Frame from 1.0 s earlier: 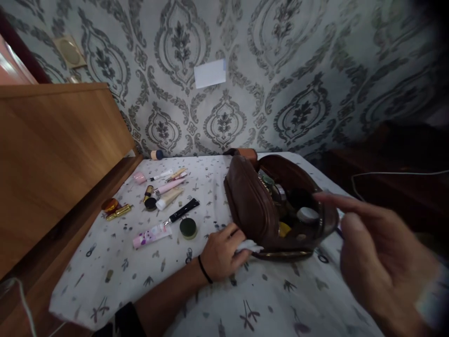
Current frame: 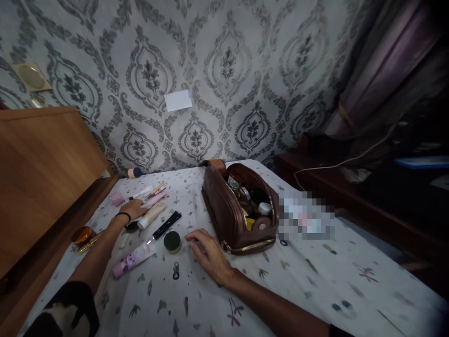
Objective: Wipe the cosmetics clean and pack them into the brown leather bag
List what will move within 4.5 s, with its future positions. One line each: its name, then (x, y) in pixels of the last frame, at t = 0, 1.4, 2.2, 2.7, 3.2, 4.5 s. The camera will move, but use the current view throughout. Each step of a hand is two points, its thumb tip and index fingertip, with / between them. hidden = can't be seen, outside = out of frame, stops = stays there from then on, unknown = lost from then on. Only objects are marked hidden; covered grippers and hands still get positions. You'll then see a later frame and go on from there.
white wipe: hidden (191, 244) (154, 216) (182, 223) (181, 229) (200, 244)
pale pink tube with silver cap: (155, 198) (190, 246) (174, 252) (188, 240) (188, 245) (194, 233)
left hand: (149, 209)/(143, 209) (194, 242)/(190, 226) (158, 212)/(157, 222) (178, 229)/(185, 213) (182, 231)/(172, 209) (196, 248)/(204, 231)

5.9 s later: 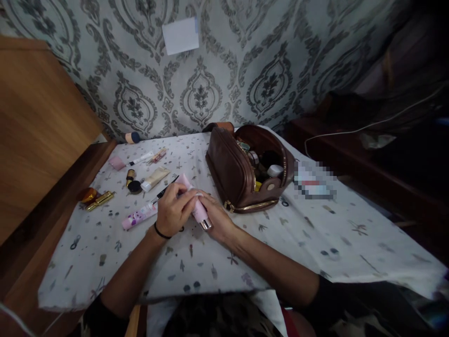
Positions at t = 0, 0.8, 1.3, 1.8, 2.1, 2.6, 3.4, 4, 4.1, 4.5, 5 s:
white wipe: (200, 199) (200, 202) (180, 182) (209, 204) (202, 201) (192, 196) (178, 184) (185, 187) (191, 190) (193, 226) (166, 212)
pale pink tube with silver cap: (194, 201) (197, 192) (197, 201) (200, 194) (200, 199) (200, 199) (194, 203) (194, 202) (197, 200) (206, 189) (194, 211)
left hand: (194, 196)/(198, 190) (205, 210)/(213, 198) (183, 188)/(187, 179) (204, 208)/(212, 198) (198, 202)/(205, 191) (194, 197)/(199, 188) (180, 183)/(181, 177) (185, 187)/(190, 181) (193, 193)/(194, 181) (201, 217)/(195, 199) (156, 199)/(165, 189)
right hand: (193, 193)/(192, 192) (198, 186)/(197, 194) (196, 189)/(191, 192) (198, 187)/(196, 188) (198, 188)/(195, 192) (198, 188)/(194, 191) (190, 192)/(188, 195) (193, 194)/(192, 188) (197, 191)/(196, 185) (207, 181)/(205, 178) (198, 219)/(198, 206)

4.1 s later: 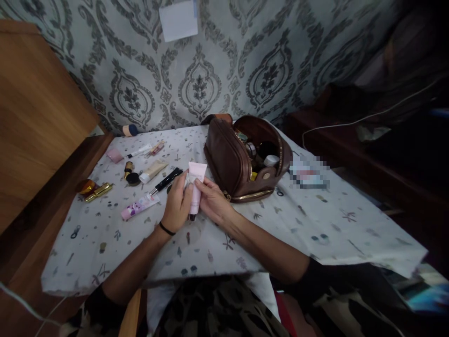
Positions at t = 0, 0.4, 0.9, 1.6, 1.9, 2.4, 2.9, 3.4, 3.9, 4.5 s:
white wipe: (189, 180) (191, 213) (165, 200) (163, 220) (162, 230) (176, 224) (225, 243) (232, 194) (236, 162) (231, 167)
pale pink tube with silver cap: (195, 188) (204, 178) (192, 199) (188, 214) (193, 211) (206, 214) (225, 226) (252, 244) (375, 102) (237, 120)
left hand: (191, 182)/(192, 171) (199, 204)/(193, 188) (155, 188)/(163, 179) unknown
right hand: (195, 180)/(194, 175) (205, 169)/(203, 167) (195, 206)/(196, 195) (197, 213)/(196, 207) (197, 213)/(195, 202) (195, 225)/(193, 221) (202, 254)/(202, 247) (251, 241)/(250, 246) (411, 82)/(389, 91) (236, 113)/(236, 118)

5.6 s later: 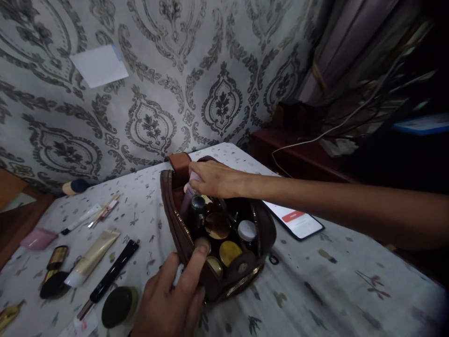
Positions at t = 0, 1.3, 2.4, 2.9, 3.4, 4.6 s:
white wipe: (178, 274) (179, 271) (179, 272) (157, 305) outside (85, 287)
pale pink tube with silver cap: (190, 190) (192, 189) (189, 184) (186, 181) stops
slim black tube: (112, 274) (112, 274) (112, 274) (112, 274) (112, 274) (98, 259)
left hand: (189, 283)/(201, 246) (187, 278)/(200, 246) (188, 281)/(200, 248) (191, 294)/(190, 246) (108, 290)/(132, 261) (90, 281)/(93, 269)
right hand: (193, 182)/(191, 180) (196, 171)/(184, 175) (191, 172)/(177, 174) (185, 168)/(178, 171) unknown

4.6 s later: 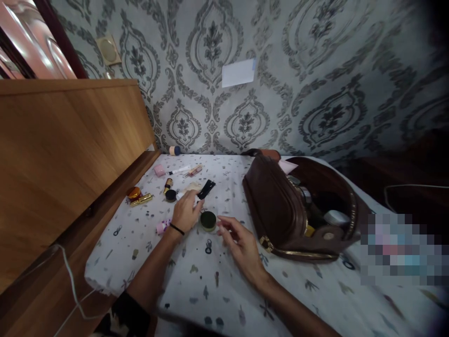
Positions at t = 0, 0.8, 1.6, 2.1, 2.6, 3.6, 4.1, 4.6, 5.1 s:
white wipe: (197, 201) (198, 219) (177, 229) (193, 224) (223, 243) (189, 224) (191, 223) (211, 239) (205, 231)
slim black tube: (204, 192) (207, 222) (197, 228) (201, 221) (220, 208) (201, 225) (201, 214) (210, 203) (234, 221)
left hand: (202, 200)/(202, 195) (202, 196)/(198, 188) (202, 206)/(185, 217) (182, 186)/(200, 194) (234, 226)/(222, 202) (182, 186)/(195, 195) (181, 190)/(198, 196) (226, 217)/(221, 218) (203, 198)/(212, 218)
right hand: (220, 226)/(216, 219) (211, 243)/(207, 218) (215, 239)/(206, 224) (210, 242)/(203, 224) (224, 232)/(220, 221) (210, 240)/(207, 248) (213, 232)/(214, 241) (217, 228)/(218, 240) (236, 221)/(231, 214)

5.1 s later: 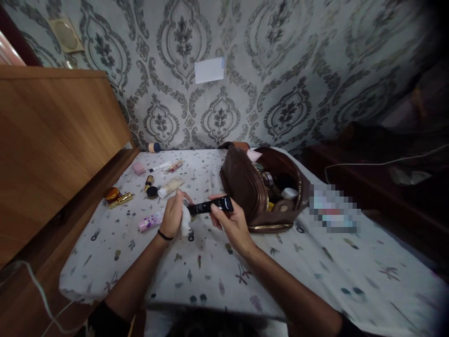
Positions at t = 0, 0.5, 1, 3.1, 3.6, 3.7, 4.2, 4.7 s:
white wipe: (185, 219) (198, 226) hidden (224, 200) (168, 172) (170, 175) (183, 191) (200, 213)
slim black tube: (210, 206) (247, 212) (354, 151) hidden hidden hidden hidden hidden
slim peach tube: (175, 165) (175, 165) (175, 165) (175, 165) (175, 165) (175, 165) (174, 166) (214, 194)
left hand: (181, 189)/(192, 207) (207, 191)/(211, 209) (269, 192)/(274, 181) (227, 180)/(230, 186) (174, 173)/(175, 174) (169, 169)/(168, 168) (170, 172)/(166, 169) (204, 212)/(203, 214)
right hand: (211, 205)/(208, 201) (265, 210)/(249, 202) (390, 141)/(366, 143) (235, 215)/(222, 221) unknown

